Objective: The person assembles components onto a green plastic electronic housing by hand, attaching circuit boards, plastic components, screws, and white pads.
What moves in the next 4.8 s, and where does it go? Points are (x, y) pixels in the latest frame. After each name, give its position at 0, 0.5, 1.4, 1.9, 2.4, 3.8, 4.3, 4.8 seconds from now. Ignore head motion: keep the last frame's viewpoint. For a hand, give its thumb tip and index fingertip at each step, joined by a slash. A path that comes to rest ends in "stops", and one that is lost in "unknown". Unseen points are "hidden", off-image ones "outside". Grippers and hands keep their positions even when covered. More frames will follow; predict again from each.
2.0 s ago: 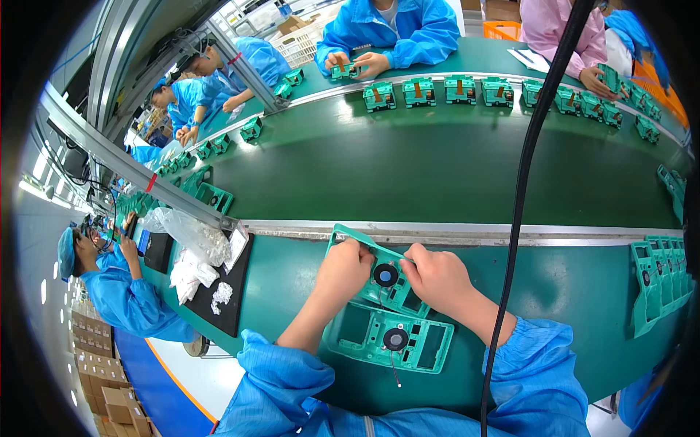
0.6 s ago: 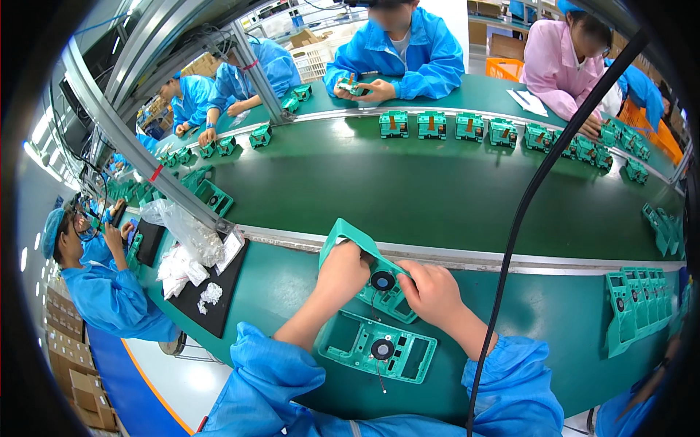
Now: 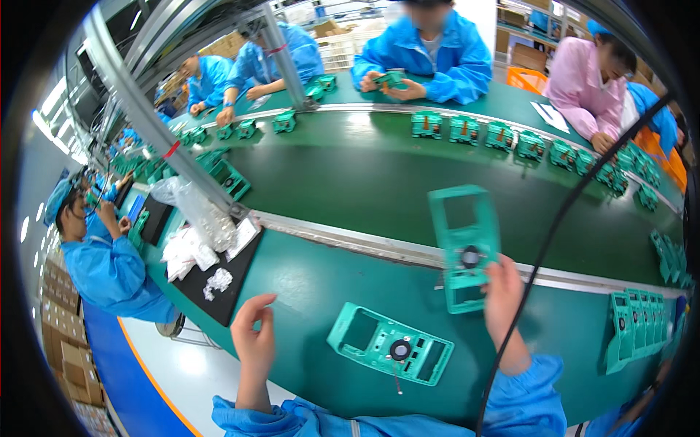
green plastic housing with fan: (465, 249) (570, 323) (599, 333) stops
green plastic housing with fan: (390, 345) (390, 345) (390, 345) (390, 345) (387, 350) (370, 358) stops
left hand: (269, 309)/(273, 299) (203, 308)/(204, 302) (225, 308)/(220, 303) (226, 297)/(225, 296) (226, 291)/(224, 288) (358, 349)/(358, 344) stops
right hand: (494, 267)/(491, 259) (554, 334)/(553, 328) (538, 278)/(530, 268) (416, 312)/(412, 310) (407, 320)/(404, 314) (384, 351)/(386, 341) (383, 351)/(385, 345) (381, 352)/(389, 351)

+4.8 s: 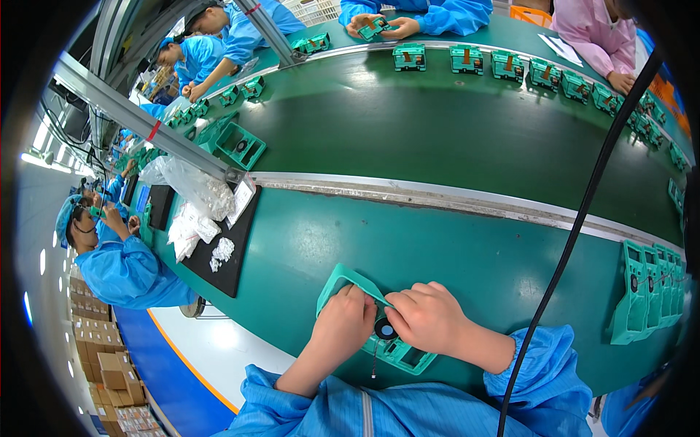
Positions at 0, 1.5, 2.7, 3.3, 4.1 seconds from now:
green plastic housing with fan: (632, 291) (632, 291) (631, 290) (658, 282) hidden
green plastic housing with fan: (377, 323) (433, 296) (611, 286) (651, 281) hidden
left hand: (371, 306)/(364, 303) (443, 317)/(441, 309) (364, 296)/(377, 282) (363, 291)/(372, 274) (356, 278)/(359, 265)
right hand: (390, 312)/(398, 310) (475, 335)/(505, 276) (576, 324)/(596, 330) (631, 316)/(644, 319) unknown

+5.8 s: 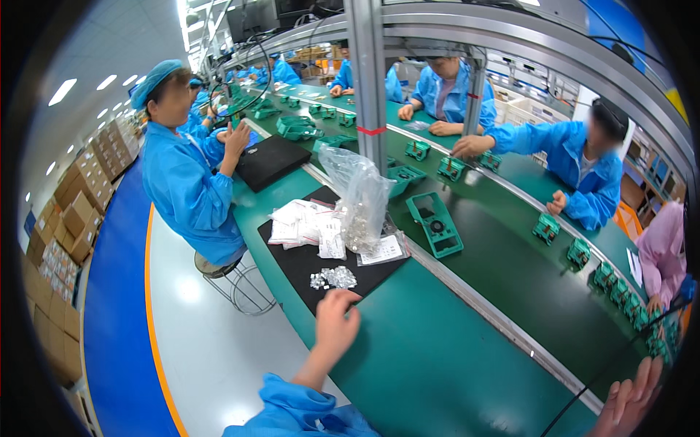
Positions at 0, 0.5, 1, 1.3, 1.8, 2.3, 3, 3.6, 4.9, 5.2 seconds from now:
green plastic housing with fan: (434, 224) (434, 224) (434, 224) (434, 224) (434, 224) (453, 233) (526, 377) (514, 372) (530, 377) (589, 422)
small clear plastic piece: hidden (323, 277) (464, 380) (481, 385) hidden hidden hidden hidden hidden hidden
left hand: (353, 308)/(356, 299) (327, 287)/(324, 287) (460, 381)/(459, 379) (481, 387)/(482, 383) (498, 413)/(498, 412) (446, 251)/(432, 234) (476, 392)/(477, 386) outside/(491, 432) (477, 431)/(504, 419) (445, 371)/(454, 354)

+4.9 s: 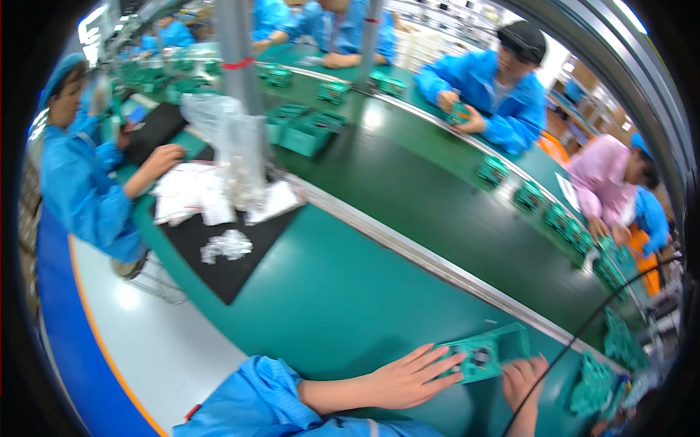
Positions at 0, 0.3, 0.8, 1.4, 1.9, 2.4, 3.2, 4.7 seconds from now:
green plastic housing with fan: (485, 354) (556, 361) (583, 366) stops
green plastic housing with fan: (313, 131) (313, 131) (313, 130) (437, 336) (431, 347) (437, 332) (452, 324) (440, 325)
small clear plastic piece: hidden hidden hidden hidden (209, 254) (210, 252) (418, 382) hidden
left hand: (432, 386)/(458, 370) (374, 329)/(377, 308) (320, 154)/(314, 133) (418, 304)/(421, 304) (214, 264)/(208, 253) (210, 258)/(206, 258) (416, 382)/(415, 388) (412, 394)/(421, 386)
right hand: (504, 377)/(505, 370) (546, 380)/(551, 379) (569, 377)/(573, 378) (500, 336)/(511, 322) (466, 317)/(458, 308) (486, 307)/(478, 296) (431, 377)/(417, 372) (453, 324)/(456, 326)

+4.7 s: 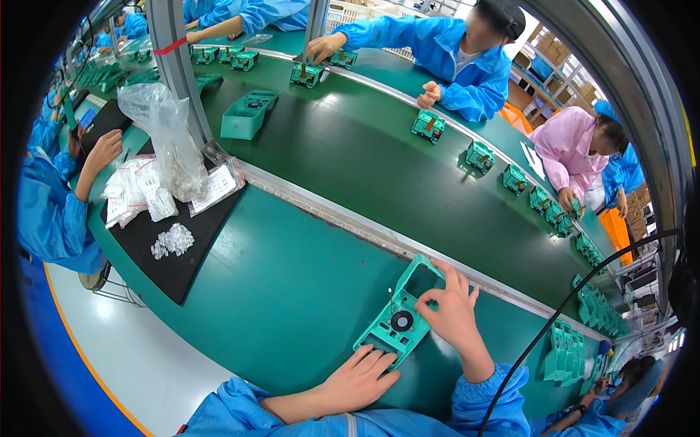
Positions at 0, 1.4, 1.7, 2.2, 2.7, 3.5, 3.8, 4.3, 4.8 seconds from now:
green plastic housing with fan: (405, 314) (527, 341) (546, 352) stops
green plastic housing with fan: (248, 114) (248, 114) (258, 118) (396, 342) (393, 318) (395, 326) stops
small clear plastic piece: hidden hidden hidden hidden (158, 249) (312, 358) (404, 391) (396, 385) (397, 397)
left hand: (386, 383)/(394, 375) (300, 190)/(298, 166) (272, 139)/(264, 134) (357, 328)/(370, 323) (158, 259)/(154, 245) (310, 345)/(317, 346) (395, 394)/(407, 395) (396, 392)/(392, 382) (394, 394)/(397, 394)
right hand: (422, 307)/(426, 309) (512, 362)/(519, 359) (534, 357)/(536, 360) (446, 317)/(449, 296) (424, 297)/(417, 288) (393, 346)/(403, 330) (408, 397)/(404, 390) (401, 390)/(401, 381) (401, 394)/(403, 390)

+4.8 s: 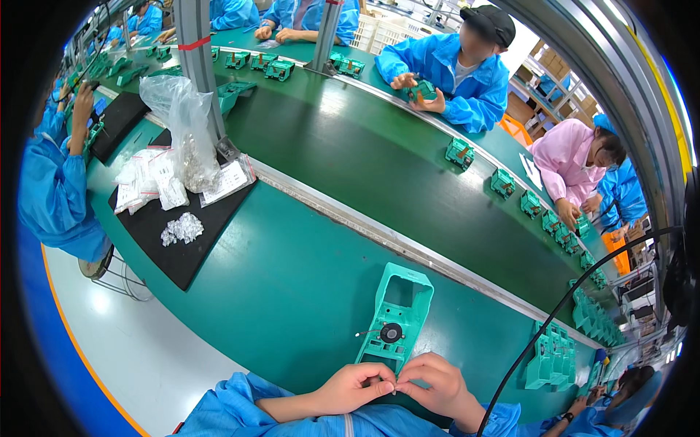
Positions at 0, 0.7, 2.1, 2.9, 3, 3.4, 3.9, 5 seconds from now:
row of nested green housings: (567, 358) (567, 358) (567, 358) (582, 360) (584, 356) (578, 356) hidden hidden
left hand: (392, 386)/(394, 387) (388, 395)/(410, 379) (375, 396)/(397, 384) (353, 371)/(366, 361) (353, 368)/(365, 357) (373, 372)/(384, 358) (305, 246)/(305, 234) (325, 260)/(316, 256)
right hand: (399, 386)/(401, 381) (410, 312)/(414, 315) (435, 329)/(423, 323) (521, 367)/(523, 371) (528, 363)/(531, 366) (473, 325)/(481, 315) (328, 358)/(324, 353) (258, 116)/(258, 99)

